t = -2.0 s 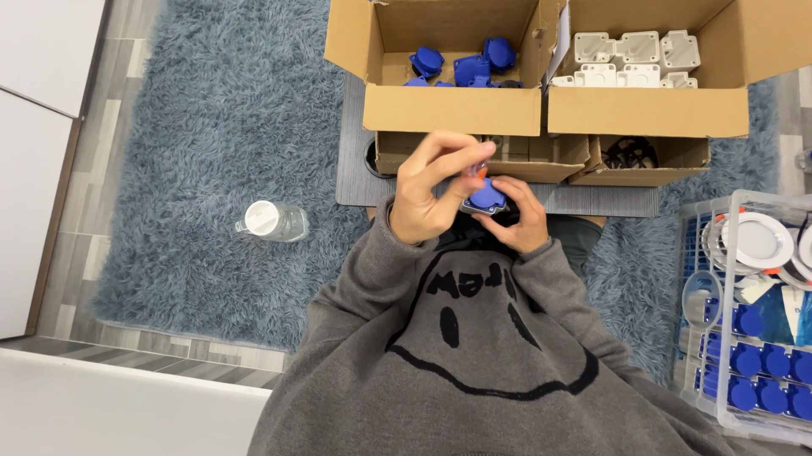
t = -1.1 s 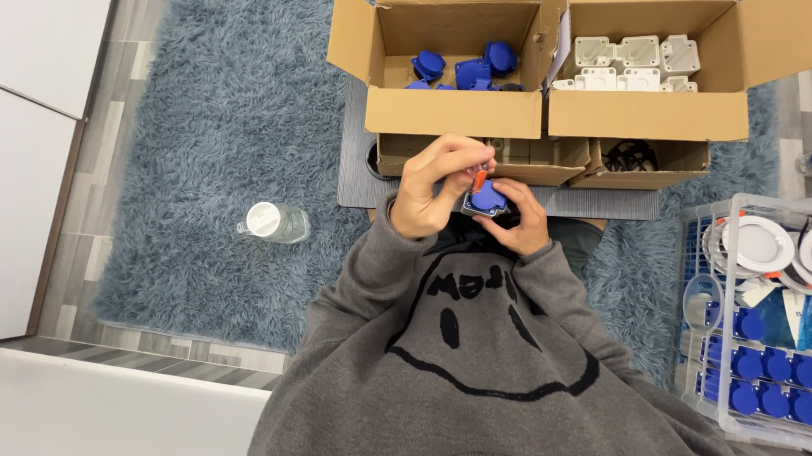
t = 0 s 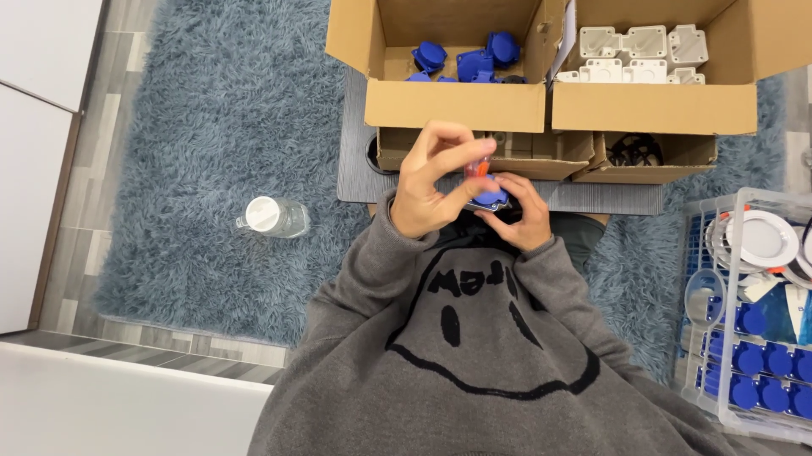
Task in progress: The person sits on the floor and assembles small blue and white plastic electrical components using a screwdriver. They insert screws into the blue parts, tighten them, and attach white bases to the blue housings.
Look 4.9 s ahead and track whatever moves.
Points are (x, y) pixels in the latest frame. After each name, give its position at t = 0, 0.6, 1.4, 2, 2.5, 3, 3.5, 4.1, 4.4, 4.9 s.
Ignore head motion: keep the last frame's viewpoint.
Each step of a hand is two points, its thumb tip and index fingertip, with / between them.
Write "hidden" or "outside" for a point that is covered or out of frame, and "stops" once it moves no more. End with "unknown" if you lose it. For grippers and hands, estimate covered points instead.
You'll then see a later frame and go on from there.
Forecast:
orange-handled screwdriver: (478, 168) (480, 163) (426, 145) (418, 127) (425, 138) (401, 137) (402, 137) (388, 162) (419, 185) (414, 191)
small metal screw: hidden hidden hidden hidden hidden hidden hidden (493, 152) (507, 198) (503, 204)
left hand: (496, 183)/(495, 141) (491, 172)/(498, 133) (452, 156)/(407, 112) (438, 134)/(402, 110) (437, 146)/(407, 119) (407, 142)/(361, 127) (412, 142)/(368, 124) (381, 168)/(309, 147) (419, 194)/(350, 158) (416, 198)/(350, 162)
right hand: (478, 209)/(498, 178) (477, 210)/(497, 178) (481, 207)/(500, 175) (478, 208)/(498, 175) (478, 210)/(500, 176) (479, 211)/(501, 178) (478, 212)/(501, 179) (497, 204)/(513, 174) (493, 208)/(501, 189) (507, 206)/(506, 197)

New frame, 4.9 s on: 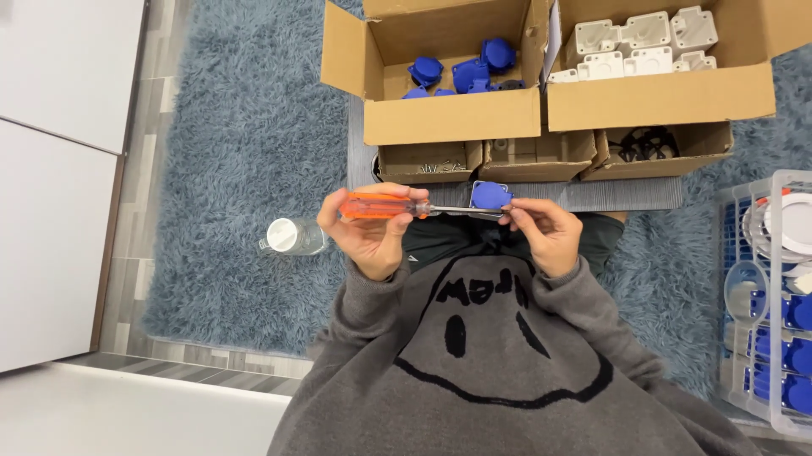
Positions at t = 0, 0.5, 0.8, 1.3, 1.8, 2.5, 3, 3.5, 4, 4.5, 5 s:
orange-handled screwdriver: (409, 208) (408, 206) (412, 204) (367, 190) (403, 164) (465, 142) (477, 142) (476, 150) (477, 151) (466, 154) (459, 165)
small metal screw: (505, 212) (506, 211) (515, 211) (481, 184) (466, 174) hidden hidden hidden hidden hidden hidden
left hand: (411, 214)/(342, 187) (409, 211)/(342, 183) (411, 209)/(341, 180) (366, 197)/(286, 174) (424, 170)/(365, 142) (494, 164)/(466, 112) (494, 154)/(491, 118) (508, 167)/(495, 126) (493, 148)/(494, 121) (455, 146)/(489, 120) (477, 210)/(490, 165)
right hand: (514, 211)/(512, 201) (514, 216)/(516, 208) (523, 215)/(524, 208) (490, 217)/(494, 207) (477, 211)/(480, 209) (479, 211)/(481, 210) (479, 215)/(481, 214) (478, 217)/(480, 214) (479, 218)/(481, 216) (474, 211)/(473, 212) (477, 221)/(478, 222)

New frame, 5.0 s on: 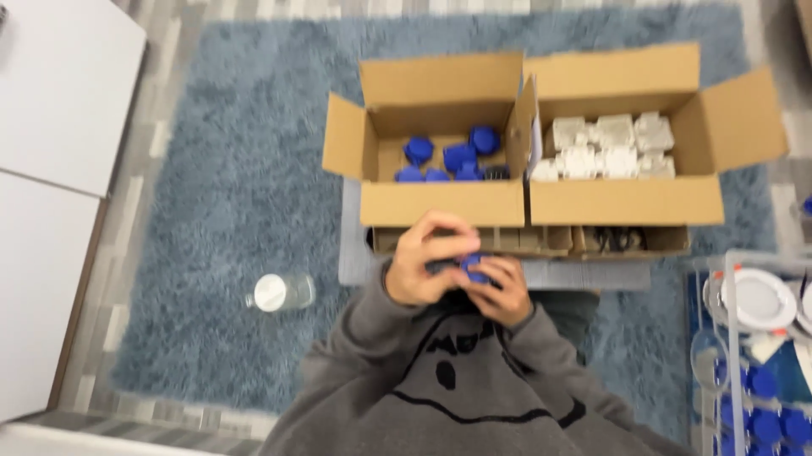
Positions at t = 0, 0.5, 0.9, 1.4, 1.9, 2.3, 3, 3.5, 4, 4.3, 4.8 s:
orange-handled screwdriver: (454, 240) (448, 247) (447, 247) (476, 232) (459, 204) (461, 216) (464, 214) (464, 217) (468, 229) (463, 227) (463, 206)
blue socket with white base: (473, 269) (465, 272) (463, 270) (475, 264) (470, 250) (475, 257) (475, 254) (472, 254) (469, 267) (468, 265) (475, 241)
left hand: (470, 281)/(480, 242) (466, 262)/(464, 236) (464, 259)/(461, 233) (472, 246)/(480, 220) (446, 211)/(466, 192) (467, 243)/(470, 202) (486, 238)/(465, 189) (477, 234)/(463, 190) (485, 245)/(472, 197) (474, 236)/(464, 193) (466, 207)/(470, 183)
right hand: (464, 282)/(465, 284) (457, 288)/(452, 283) (457, 288)/(451, 282) (467, 276)/(462, 275) (464, 262)/(458, 262) (464, 271)/(461, 269) (469, 268)/(464, 269) (476, 267)/(469, 264) (472, 282)/(469, 278) (471, 280)/(468, 277) (478, 253)/(472, 250)

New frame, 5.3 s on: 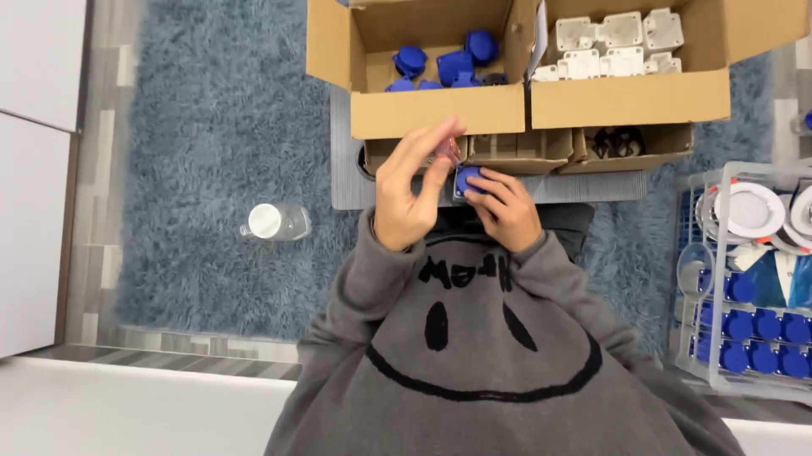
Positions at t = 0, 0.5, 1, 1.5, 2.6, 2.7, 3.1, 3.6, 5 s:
orange-handled screwdriver: (445, 152) (445, 147) (447, 145) (443, 213) (408, 189) stops
blue socket with white base: (468, 182) (469, 183) (468, 179) (471, 182) (485, 221) (477, 228) (479, 218) (480, 223) (494, 214)
left hand: (449, 159)/(457, 122) (466, 158)/(452, 121) (463, 155)/(446, 119) (446, 217)/(447, 203) (452, 205)/(464, 172) (460, 221)/(481, 185) (486, 249)/(483, 195) (465, 223)/(477, 190) (480, 241)/(476, 177)
right hand: (471, 194)/(466, 193) (471, 196)/(463, 193) (477, 199)/(467, 192) (472, 202)/(483, 181) (491, 237)/(510, 202) (487, 243)/(500, 210) (505, 238)/(508, 177) (487, 247)/(496, 204) (497, 240)/(512, 186)

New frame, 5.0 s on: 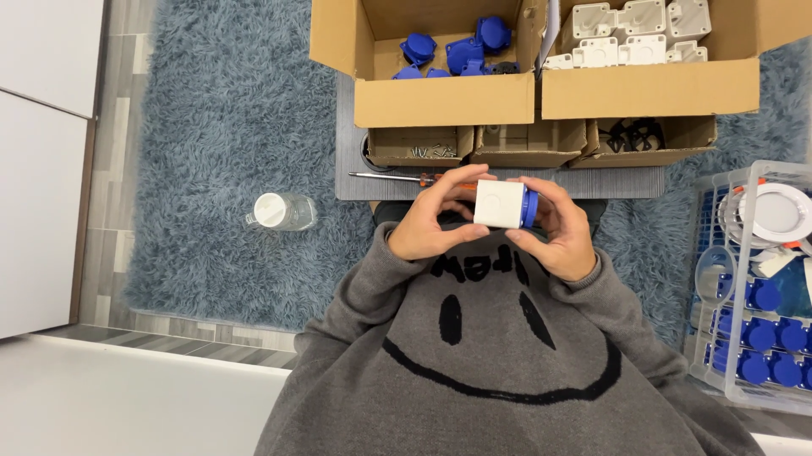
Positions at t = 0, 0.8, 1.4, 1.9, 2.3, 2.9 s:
left hand: (489, 232)/(487, 167) (494, 233)/(487, 163) (468, 204)/(485, 175) (490, 238)/(489, 177) (485, 219)/(481, 158) (499, 230)/(493, 195)
right hand: (506, 233)/(524, 177) (511, 226)/(525, 167) (500, 232)/(504, 207) (529, 216)/(521, 166) (506, 229)/(521, 177) (533, 220)/(524, 159)

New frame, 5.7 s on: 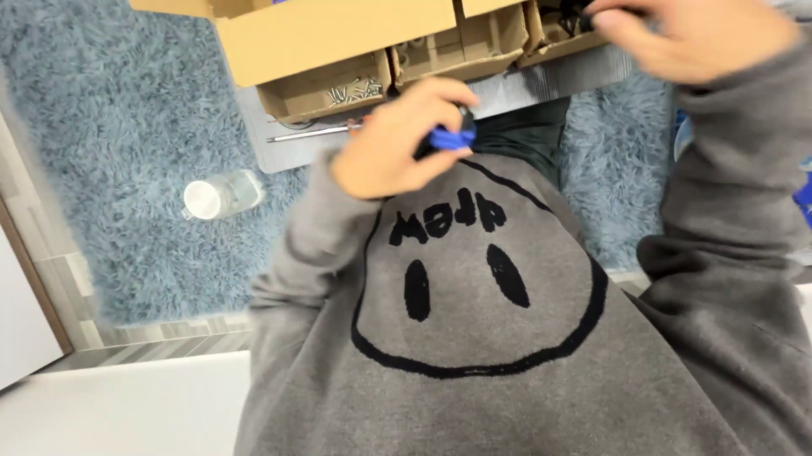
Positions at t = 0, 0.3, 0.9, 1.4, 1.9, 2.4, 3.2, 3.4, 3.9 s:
blue socket housing with black core: (450, 132) (455, 130) (454, 121) (458, 118) (455, 117) (440, 121) (454, 101) stops
black rubber gasket: hidden hidden hidden hidden (581, 16) (498, 101) (466, 131) (464, 113) (459, 96)
left hand: (469, 146)/(448, 137) (456, 142)/(453, 138) (464, 142)/(454, 135) (468, 137)/(452, 137) (460, 139)/(448, 136) (456, 147)/(444, 109) (445, 142)/(452, 139) (442, 129)/(449, 125) (442, 115)/(445, 105)
right hand: (605, 16)/(605, 11) (565, 18)/(583, 36) (554, 10)/outside (576, 13)/outside (614, 18)/(601, 5) (522, 110)/(523, 87) (481, 133)/(480, 133) (482, 120)/(481, 121) (479, 104)/(477, 98)

